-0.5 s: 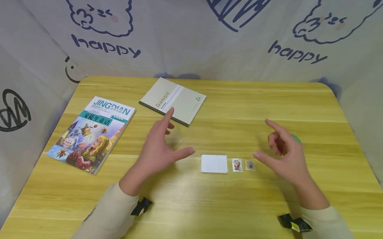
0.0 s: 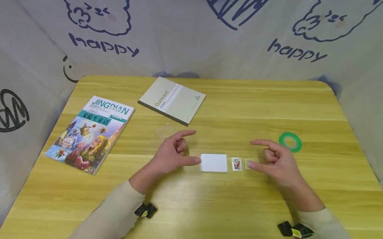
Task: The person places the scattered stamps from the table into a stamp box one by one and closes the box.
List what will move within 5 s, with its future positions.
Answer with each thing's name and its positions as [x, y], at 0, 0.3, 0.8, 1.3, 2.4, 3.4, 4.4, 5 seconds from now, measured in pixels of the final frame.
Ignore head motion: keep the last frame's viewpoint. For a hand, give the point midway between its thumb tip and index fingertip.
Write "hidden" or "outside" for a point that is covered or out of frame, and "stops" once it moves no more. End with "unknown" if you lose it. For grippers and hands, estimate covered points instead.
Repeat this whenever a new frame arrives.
white stamp with red picture: [236, 164] [236, 164] [236, 164] [236, 164] [237, 166] [231, 161] [211, 161] [209, 163]
left hand: [196, 144] [201, 150] [203, 157] [204, 160] stops
right hand: [247, 152] [241, 158] [236, 161] [235, 164] [235, 165] [230, 161] [211, 160] [209, 161]

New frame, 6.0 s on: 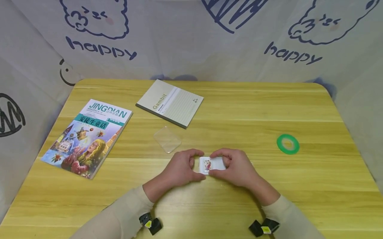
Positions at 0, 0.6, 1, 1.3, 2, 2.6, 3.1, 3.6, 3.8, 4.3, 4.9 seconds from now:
tan stamp with dark emblem: [248, 166] [248, 166] [248, 166] [248, 166] [248, 166] [248, 168] [248, 169] [250, 169] [249, 168] [240, 167] [224, 167]
right hand: [208, 163] [220, 161] [233, 161] [239, 163] [244, 164] [244, 165] [244, 166] [244, 166] [243, 165] [234, 163] [220, 163]

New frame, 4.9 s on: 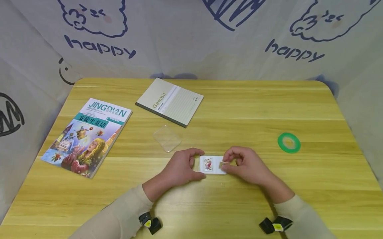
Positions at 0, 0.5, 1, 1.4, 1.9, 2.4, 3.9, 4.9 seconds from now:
left hand: [203, 163] [203, 163] [203, 163] [203, 163] [203, 163] [203, 163] [164, 135] [165, 136]

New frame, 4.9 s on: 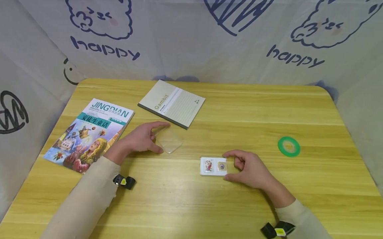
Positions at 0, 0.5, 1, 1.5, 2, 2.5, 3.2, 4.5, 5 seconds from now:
clear plastic lid: [169, 139] [169, 141] [171, 148] [172, 150] [186, 150] [200, 154] [211, 161] [213, 163] [214, 163]
left hand: [166, 137] [166, 139] [167, 146] [168, 148] [178, 149] [192, 154] [203, 160] stops

